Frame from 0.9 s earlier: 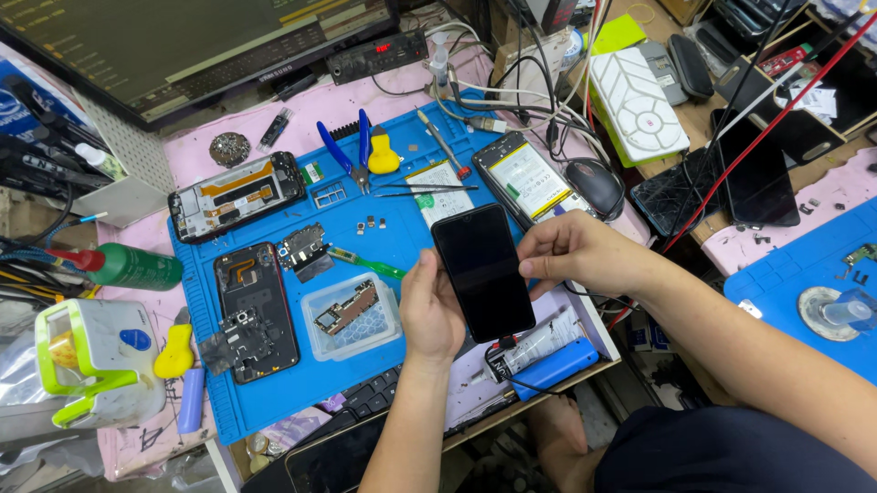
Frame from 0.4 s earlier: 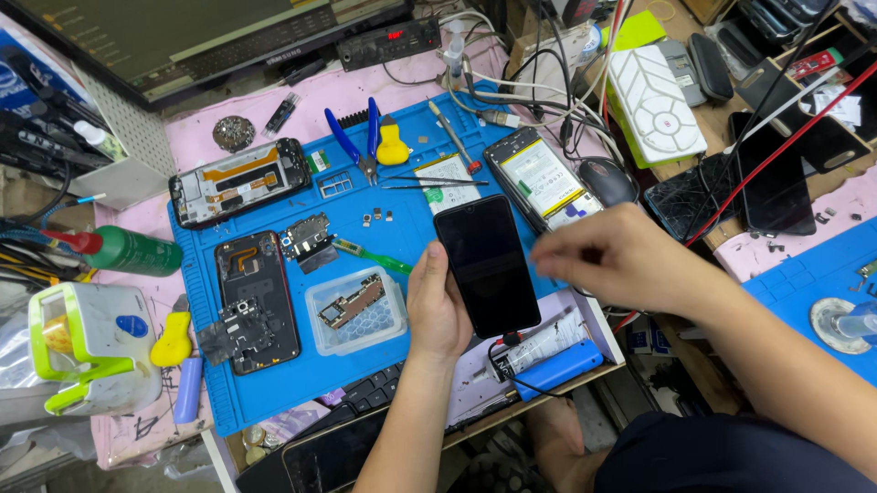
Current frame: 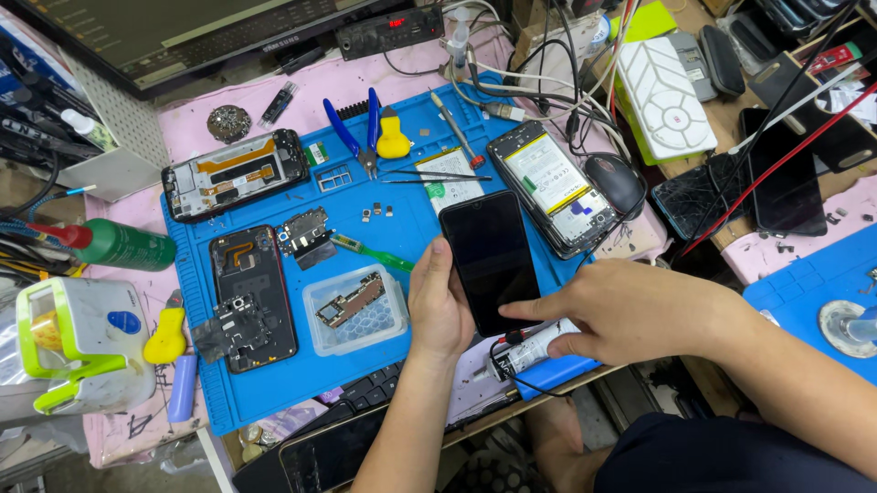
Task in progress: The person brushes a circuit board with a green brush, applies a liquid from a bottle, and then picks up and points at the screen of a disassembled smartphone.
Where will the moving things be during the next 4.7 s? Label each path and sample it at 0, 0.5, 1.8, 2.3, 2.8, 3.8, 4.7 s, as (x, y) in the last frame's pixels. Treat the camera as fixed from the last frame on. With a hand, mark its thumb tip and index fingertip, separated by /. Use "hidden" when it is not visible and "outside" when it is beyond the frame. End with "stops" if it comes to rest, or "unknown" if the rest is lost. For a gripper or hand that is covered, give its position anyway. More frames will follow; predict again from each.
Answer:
right hand: (552, 355)/(495, 313) (552, 304)/(519, 278) (542, 290)/(522, 260) (548, 277)/(515, 243) (570, 358)/(526, 342) (568, 351)/(516, 334) (562, 347)/(503, 336)

